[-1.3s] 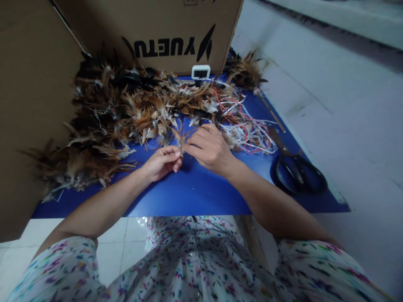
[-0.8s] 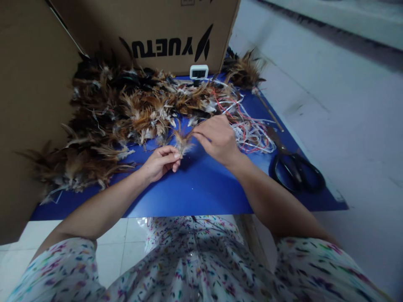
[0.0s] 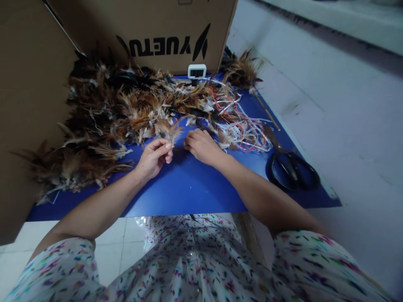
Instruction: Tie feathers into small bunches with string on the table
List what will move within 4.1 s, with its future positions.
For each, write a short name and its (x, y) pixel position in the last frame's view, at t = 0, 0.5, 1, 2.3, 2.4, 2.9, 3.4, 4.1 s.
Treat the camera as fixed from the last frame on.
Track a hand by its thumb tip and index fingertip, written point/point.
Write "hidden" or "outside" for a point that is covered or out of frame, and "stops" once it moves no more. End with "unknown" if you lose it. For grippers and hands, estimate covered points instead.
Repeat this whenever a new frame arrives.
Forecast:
small bunch of brown feathers: (170, 133) (164, 128) (174, 136) (175, 136) (175, 137) (177, 138) stops
left hand: (175, 146)/(168, 148) (170, 140)/(164, 142) (178, 147)/(171, 148) (177, 147)/(173, 150) (178, 148)/(174, 150) (180, 149)/(176, 153) stops
right hand: (184, 146)/(185, 145) (193, 138)/(192, 141) (194, 131)/(193, 134) (186, 135)/(190, 137) (185, 135)/(189, 138) (183, 140)/(185, 146) (183, 142)/(184, 147) (181, 144)/(182, 149)

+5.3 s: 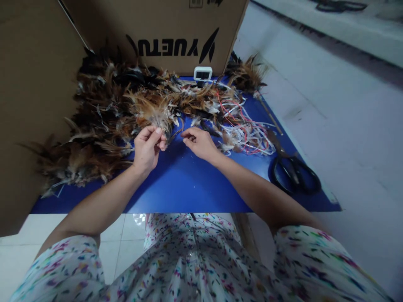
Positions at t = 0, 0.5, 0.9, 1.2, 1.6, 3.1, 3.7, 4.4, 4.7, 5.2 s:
small bunch of brown feathers: (157, 116) (156, 116) (158, 117) (162, 120) (184, 137) (194, 149) (203, 161) (189, 144) (176, 131) (188, 141)
left hand: (165, 128)/(158, 133) (164, 124)/(157, 131) (169, 131)/(161, 135) (171, 133)/(163, 137) (182, 148)/(179, 153) (189, 157)/(184, 163) (194, 167)/(191, 171) (187, 153)/(183, 157) (181, 144)/(175, 147) (186, 151)/(181, 155)
right hand: (184, 140)/(180, 138) (175, 134)/(174, 136) (187, 140)/(184, 136) (189, 135)/(186, 132) (188, 123)/(180, 123) (188, 125)/(190, 126) (196, 130)/(193, 129) (188, 131)/(189, 131) (199, 138)/(197, 135) (197, 136)/(198, 134)

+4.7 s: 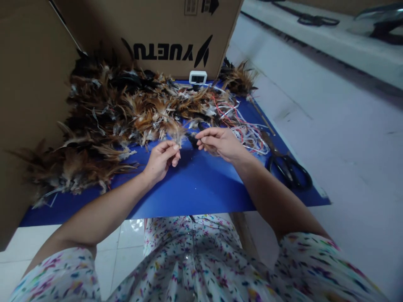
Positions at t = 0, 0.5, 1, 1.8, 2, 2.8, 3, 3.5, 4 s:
small bunch of brown feathers: (177, 134) (189, 144) (197, 147) (197, 150) (197, 150) (198, 150) (194, 150) (169, 128) (171, 128)
black feather: (192, 141) (201, 143) hidden hidden hidden hidden hidden (187, 133) hidden
left hand: (182, 146)/(176, 150) (188, 153)/(183, 158) (190, 156)/(186, 161) (194, 160)/(187, 165) (194, 160)/(187, 166) (192, 159)/(186, 165) (190, 159)/(185, 163) (179, 143)/(170, 146) (180, 144)/(172, 147)
right hand: (200, 141)/(197, 138) (198, 139)/(199, 136) (195, 146)/(195, 144) (196, 149)/(195, 154) (197, 149)/(195, 155) (192, 152)/(192, 150) (192, 150)/(194, 145) (193, 140)/(188, 139) (185, 135)/(183, 135)

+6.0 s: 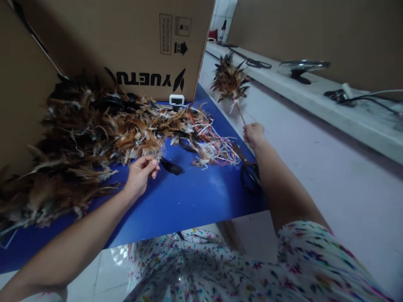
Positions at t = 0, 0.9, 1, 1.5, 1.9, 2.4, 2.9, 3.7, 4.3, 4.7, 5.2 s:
small bunch of brown feathers: (152, 148) (153, 150) (153, 150) (153, 151) (152, 150) (155, 151) (155, 152) (158, 152) stops
feather duster on a stick: (231, 84) (248, 82) (245, 80) (245, 81) (265, 51) (252, 41) (223, 47) (275, 9) (282, 50) (279, 58) (281, 39)
right hand: (242, 126)/(241, 128) (261, 144)/(260, 147) (259, 146)/(258, 149) (261, 149)/(259, 153) (264, 144)/(261, 147) (235, 151)/(229, 151) (222, 135)/(219, 136) (249, 105)/(248, 107) (263, 121)/(262, 119) (266, 125)/(266, 123) (260, 121)/(259, 118)

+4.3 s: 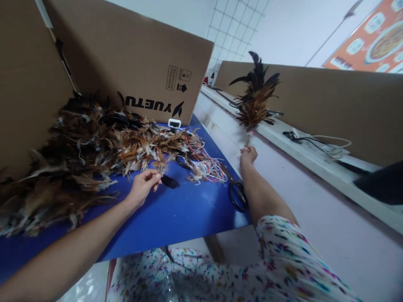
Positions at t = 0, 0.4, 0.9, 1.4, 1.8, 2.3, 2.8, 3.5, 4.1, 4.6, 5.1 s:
feather duster on a stick: (254, 102) (253, 106) (253, 95) (256, 93) (257, 97) (254, 98) (237, 108) (230, 115) (211, 132) (210, 132) (216, 121)
right hand: (245, 148)/(244, 146) (248, 151)/(247, 150) (243, 148)/(242, 146) (243, 146)/(241, 144) (244, 148)/(241, 146) (244, 148)/(241, 146) (244, 151)/(241, 149) (243, 152)/(241, 150) (222, 154)/(225, 153) (221, 151)/(223, 151) unknown

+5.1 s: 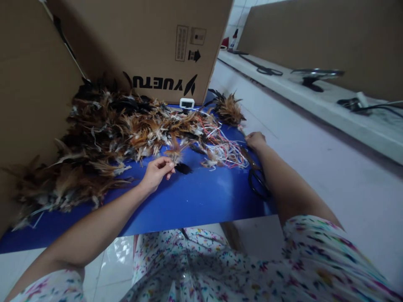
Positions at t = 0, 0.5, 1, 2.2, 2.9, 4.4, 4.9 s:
feather duster on a stick: (237, 95) (248, 75) (269, 51) (270, 39) (250, 82) hidden (244, 93)

